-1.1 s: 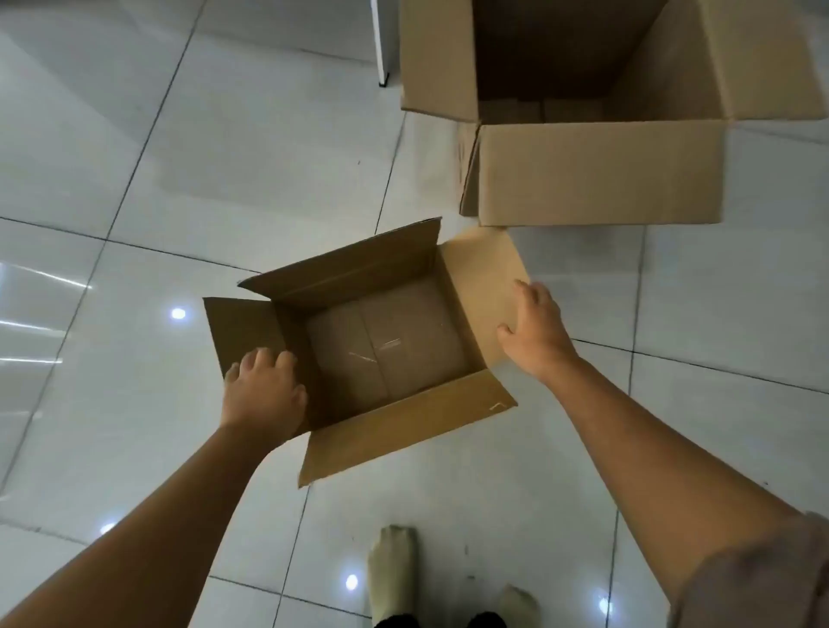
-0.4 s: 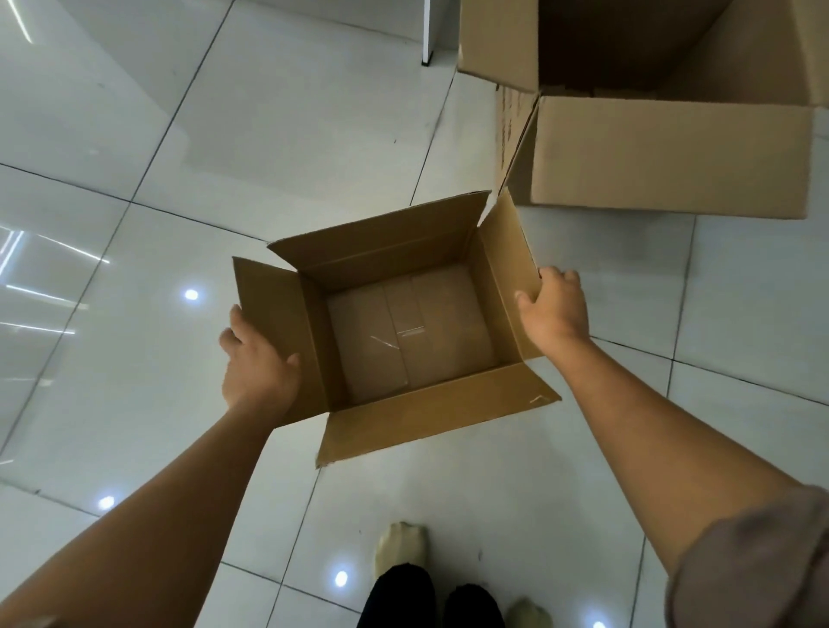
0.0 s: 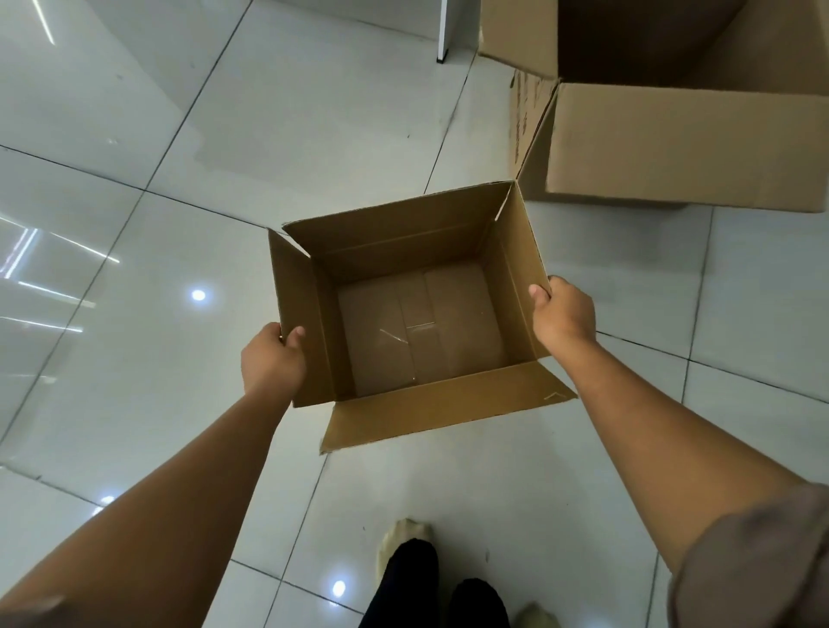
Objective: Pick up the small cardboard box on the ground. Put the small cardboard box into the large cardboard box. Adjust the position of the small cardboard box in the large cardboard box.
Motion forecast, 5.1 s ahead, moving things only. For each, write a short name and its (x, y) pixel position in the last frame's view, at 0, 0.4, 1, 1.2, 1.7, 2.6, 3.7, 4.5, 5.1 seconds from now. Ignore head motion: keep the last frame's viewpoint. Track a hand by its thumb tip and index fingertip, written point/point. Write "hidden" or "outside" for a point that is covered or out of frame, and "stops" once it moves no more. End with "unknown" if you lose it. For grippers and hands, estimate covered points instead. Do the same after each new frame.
small cardboard box: (414, 317) (438, 341) outside outside outside outside (691, 7) outside outside
large cardboard box: (667, 71) (667, 71) (667, 71) (667, 71) (667, 71) (667, 71) (667, 71) outside outside
left hand: (294, 323)/(290, 335) (273, 320)/(274, 350) unknown
right hand: (539, 280)/(544, 293) (597, 307)/(590, 324) outside unknown

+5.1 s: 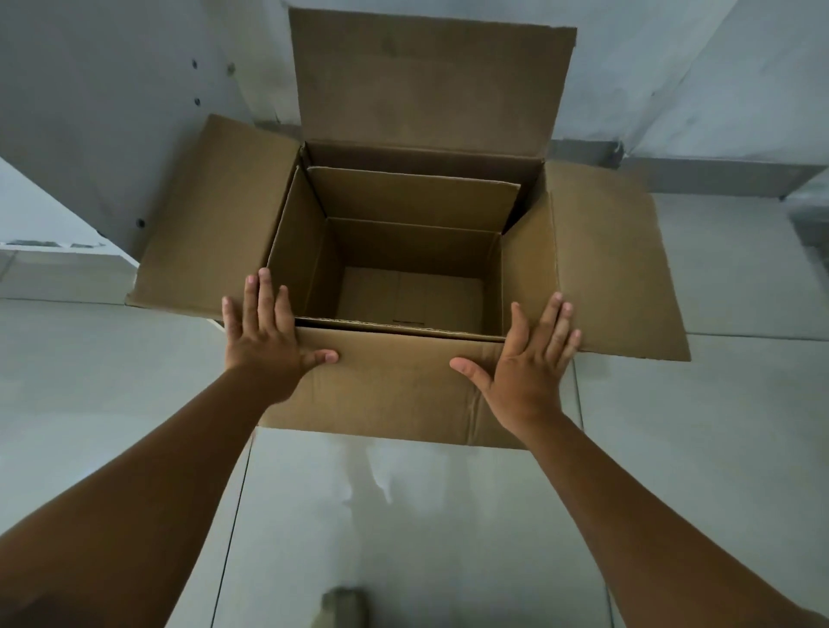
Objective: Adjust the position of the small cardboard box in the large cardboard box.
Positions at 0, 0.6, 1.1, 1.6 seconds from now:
small cardboard box: (408, 263) (347, 191) (327, 160) (325, 147)
large cardboard box: (414, 249) (256, 52) (258, 66) (275, 65)
left hand: (335, 345)/(277, 280) (273, 264)/(226, 242) (254, 231)/(205, 180) (248, 216)/(204, 165)
right hand: (455, 346)/(516, 310) (382, 254)/(442, 223) (359, 222)/(421, 193) (358, 212)/(412, 171)

